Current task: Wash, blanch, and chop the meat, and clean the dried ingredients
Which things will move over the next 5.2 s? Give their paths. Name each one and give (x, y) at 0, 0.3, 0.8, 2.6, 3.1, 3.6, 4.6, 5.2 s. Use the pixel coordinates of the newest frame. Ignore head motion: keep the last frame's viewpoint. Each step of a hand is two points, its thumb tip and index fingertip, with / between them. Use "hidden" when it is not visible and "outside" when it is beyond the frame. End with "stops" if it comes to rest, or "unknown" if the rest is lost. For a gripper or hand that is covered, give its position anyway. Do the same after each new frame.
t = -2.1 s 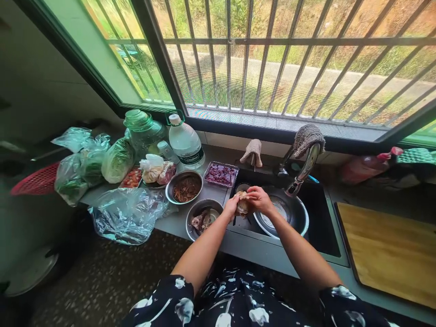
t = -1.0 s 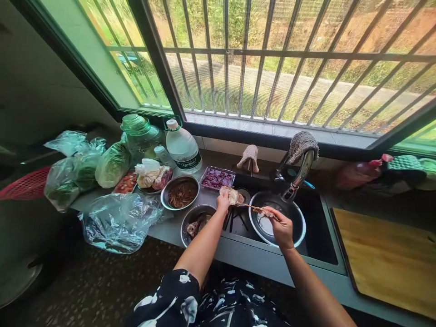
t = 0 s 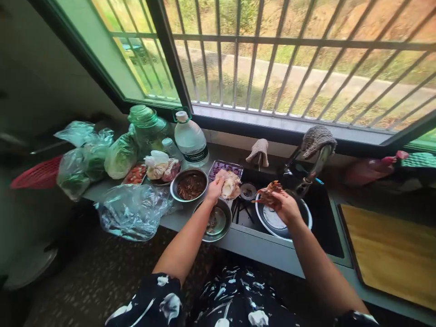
soaked dried cuttlefish body: (230, 184) (220, 181) (233, 191) (242, 207) (241, 193) (245, 195) (243, 208) (241, 206)
cuttlefish head with tentacles: (270, 193) (215, 219) hidden hidden hidden hidden hidden hidden
left hand: (225, 177)/(227, 180) (216, 175)/(218, 179) (233, 188)/(235, 193) (244, 208)/(242, 203) (243, 202)/(241, 198) (246, 205)/(248, 203) (249, 207)/(246, 208) (241, 205)/(241, 209)
right hand: (270, 195)/(268, 190) (222, 210)/(224, 207) (239, 201)/(242, 204) (253, 193)/(253, 195) (245, 204)/(245, 209) (248, 209)/(247, 208) (252, 214)/(253, 218) (252, 215)/(251, 217)

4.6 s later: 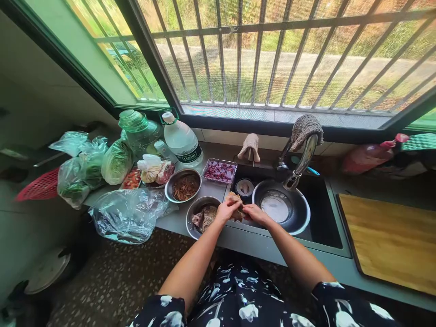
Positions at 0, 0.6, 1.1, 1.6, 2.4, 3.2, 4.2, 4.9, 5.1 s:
soaked dried cuttlefish body: (235, 205) (233, 203) (230, 201) (223, 192) (217, 212) hidden hidden hidden hidden
soaked dried cuttlefish body: hidden hidden hidden hidden hidden (195, 216) (220, 201) (235, 202) (238, 200)
left hand: (240, 204)/(238, 205) (233, 202)/(234, 206) (231, 200)/(231, 203) (219, 192)/(222, 191) (220, 206)/(218, 213) (191, 210)/(195, 217) (218, 203)/(215, 190) (228, 191)/(235, 190) (236, 197)/(235, 190)
right hand: (243, 210)/(245, 214) (243, 212)/(242, 213) (243, 209)/(242, 212) (243, 187)/(243, 183) (223, 205)/(218, 204) (203, 209)/(207, 211) (224, 202)/(226, 200) (242, 212)/(240, 210) (247, 200)/(245, 195)

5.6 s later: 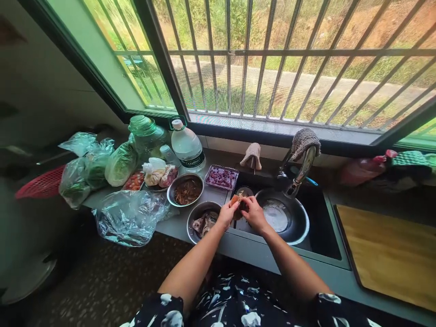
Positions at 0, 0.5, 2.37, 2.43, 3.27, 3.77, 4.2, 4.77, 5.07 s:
soaked dried cuttlefish body: (238, 204) (236, 200) (251, 198) (250, 198) (225, 205) (219, 207) (220, 206) (224, 218) (226, 218)
cuttlefish head with tentacles: hidden hidden (236, 217) (235, 218) (204, 228) hidden hidden hidden hidden
left hand: (240, 203)/(240, 201) (244, 208)/(241, 197) (234, 211)/(234, 216) (232, 212)/(232, 216) (207, 213)/(202, 216) (217, 203)/(217, 205) (216, 202)/(218, 204) (225, 207)/(226, 213) (227, 210)/(228, 211)
right hand: (244, 212)/(240, 200) (244, 204)/(242, 201) (256, 192)/(256, 196) (255, 192)/(255, 196) (229, 197)/(228, 201) (224, 209)/(224, 198) (228, 209)/(227, 205) (229, 211)/(229, 209) (231, 208)/(226, 202)

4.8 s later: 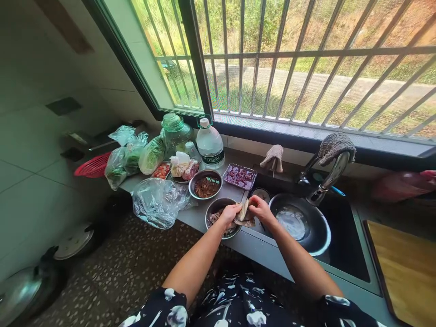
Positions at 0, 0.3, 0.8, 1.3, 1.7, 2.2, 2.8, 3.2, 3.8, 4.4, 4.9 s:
soaked dried cuttlefish body: (243, 213) (245, 214) (241, 216) (240, 218) (240, 216) (238, 209) (234, 214) (251, 212) (228, 219) hidden hidden
soaked dried cuttlefish body: hidden hidden hidden hidden hidden hidden hidden hidden hidden (249, 200) (228, 204)
left hand: (245, 204)/(245, 209) (247, 206)/(247, 208) (243, 205)/(243, 209) (242, 207)/(244, 211) (242, 206)/(241, 211) (234, 203)/(237, 203) (239, 208)/(238, 212) (249, 204)/(248, 210) (230, 205)/(228, 210) (250, 200)/(246, 189) (226, 198)/(227, 198)
right hand: (250, 207)/(249, 205) (251, 205)/(245, 199) (248, 205)/(246, 204) (256, 197)/(255, 197) (255, 202)/(253, 199) (257, 191)/(255, 191) (240, 209)/(242, 210) (263, 207)/(260, 207) (234, 209)/(236, 207) (257, 198)/(256, 195) (230, 195)/(231, 194)

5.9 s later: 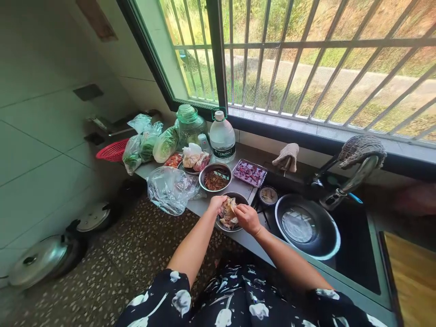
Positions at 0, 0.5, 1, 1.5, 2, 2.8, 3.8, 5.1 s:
soaked dried cuttlefish body: (229, 207) (226, 200) (224, 195) (221, 190) (258, 190) (258, 192) (259, 196) (265, 202)
left hand: (231, 197)/(228, 199) (222, 192)/(223, 192) unknown
right hand: (233, 214)/(231, 212) (238, 224)/(231, 222) (239, 222)/(233, 221) (235, 213)/(233, 208) (266, 194)/(263, 193) (273, 195)/(271, 194) (267, 192)/(264, 191) (275, 199)/(275, 200)

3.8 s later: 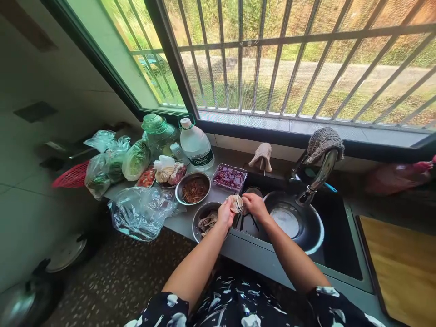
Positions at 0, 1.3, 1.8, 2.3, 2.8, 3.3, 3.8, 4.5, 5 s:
soaked dried cuttlefish body: (236, 204) (245, 209) (242, 209) (240, 206) stops
left hand: (232, 197)/(234, 197) (242, 200)/(243, 203) (238, 200)/(240, 202) (233, 201)/(236, 201) (237, 201)/(238, 198) (236, 198)/(236, 197) (236, 197)/(237, 197) (236, 198)/(237, 198) (239, 200)/(240, 199)
right hand: (244, 199)/(241, 198) (255, 203)/(254, 205) (258, 200)/(255, 199) unknown

